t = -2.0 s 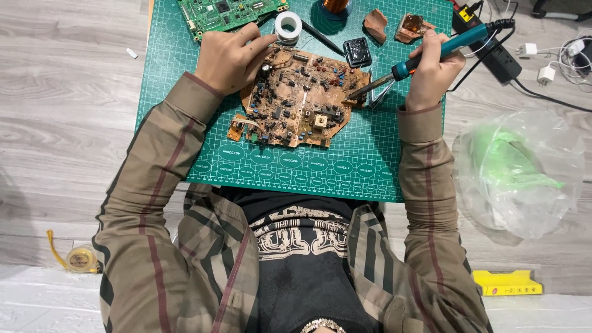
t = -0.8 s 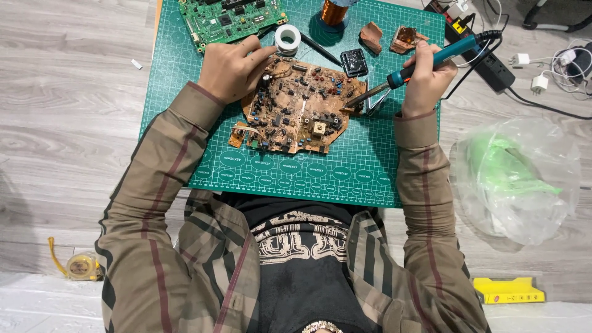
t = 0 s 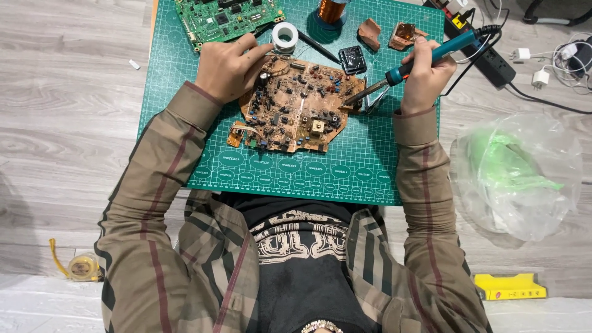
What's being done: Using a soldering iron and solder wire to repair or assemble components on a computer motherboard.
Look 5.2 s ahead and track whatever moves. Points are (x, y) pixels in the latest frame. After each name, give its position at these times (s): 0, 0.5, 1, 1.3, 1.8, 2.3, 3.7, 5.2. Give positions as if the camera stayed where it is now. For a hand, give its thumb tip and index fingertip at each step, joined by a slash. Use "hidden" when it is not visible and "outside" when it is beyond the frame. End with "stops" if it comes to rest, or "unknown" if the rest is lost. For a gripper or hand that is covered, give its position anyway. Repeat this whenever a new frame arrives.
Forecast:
teal and black soldering iron: (417, 66) (417, 65) (418, 64) (418, 65) (418, 65) (418, 64) (420, 65) (394, 59)
thin solder wire strand: (273, 64) (273, 63) (273, 64) (274, 64) (274, 64) (274, 64) (274, 64) (287, 58)
right hand: (424, 41)/(412, 55) (424, 41)/(411, 55) (425, 40)/(412, 54) (425, 40)/(412, 55) (425, 40)/(411, 57) (426, 40)/(411, 58) (427, 39)/(413, 57) (401, 41)/(392, 45)

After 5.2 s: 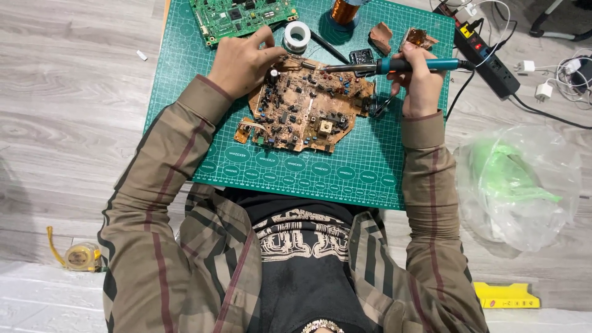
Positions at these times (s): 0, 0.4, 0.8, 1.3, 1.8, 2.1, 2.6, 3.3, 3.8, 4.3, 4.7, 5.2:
thin solder wire strand: (298, 58) (296, 58) (292, 56) (298, 72) stops
left hand: (279, 53)/(280, 54) (273, 52)/(278, 53) (276, 52)/(277, 52) (286, 66)/(289, 65) stops
right hand: (410, 47)/(401, 51) (417, 47)/(407, 54) (423, 47)/(413, 54) (405, 52)/(403, 63) (397, 54)/(402, 64) (412, 47)/(405, 58) (413, 50)/(410, 56) (415, 49)/(413, 64) (416, 49)/(415, 65) (417, 49)/(415, 63) (418, 51)/(418, 62) (420, 50)/(419, 60)

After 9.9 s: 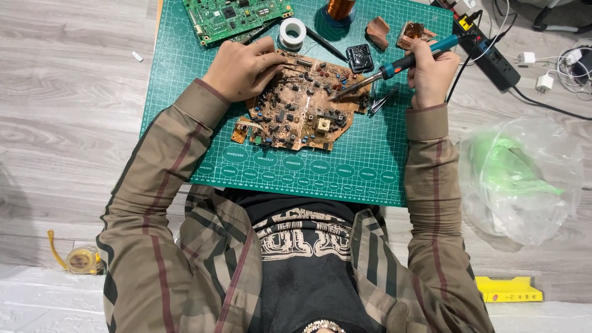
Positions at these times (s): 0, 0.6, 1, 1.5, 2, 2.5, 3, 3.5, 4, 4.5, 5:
teal and black soldering iron: (402, 64) (404, 64) (404, 66) (410, 65) (430, 46) (419, 47) (421, 43) (425, 44) stops
thin solder wire strand: (295, 66) (296, 65) (296, 65) (295, 65) (284, 36) hidden hidden hidden (268, 42) (268, 40) (293, 56)
left hand: (280, 64)/(282, 58) (280, 63)/(281, 58) (280, 63)/(280, 58) (278, 63)/(281, 58) (272, 40)/(273, 32) (246, 27)/(248, 14) (235, 26)/(231, 24) (231, 15)/(232, 21) (254, 32)/(256, 33) (245, 35)/(247, 35) (284, 63)/(279, 49)
right hand: (419, 42)/(416, 52) (420, 42)/(418, 51) (419, 45)/(417, 53) (426, 43)/(424, 52) (469, 36)/(450, 45) (452, 34)/(437, 39) (454, 32)/(435, 38) (457, 32)/(440, 39) stops

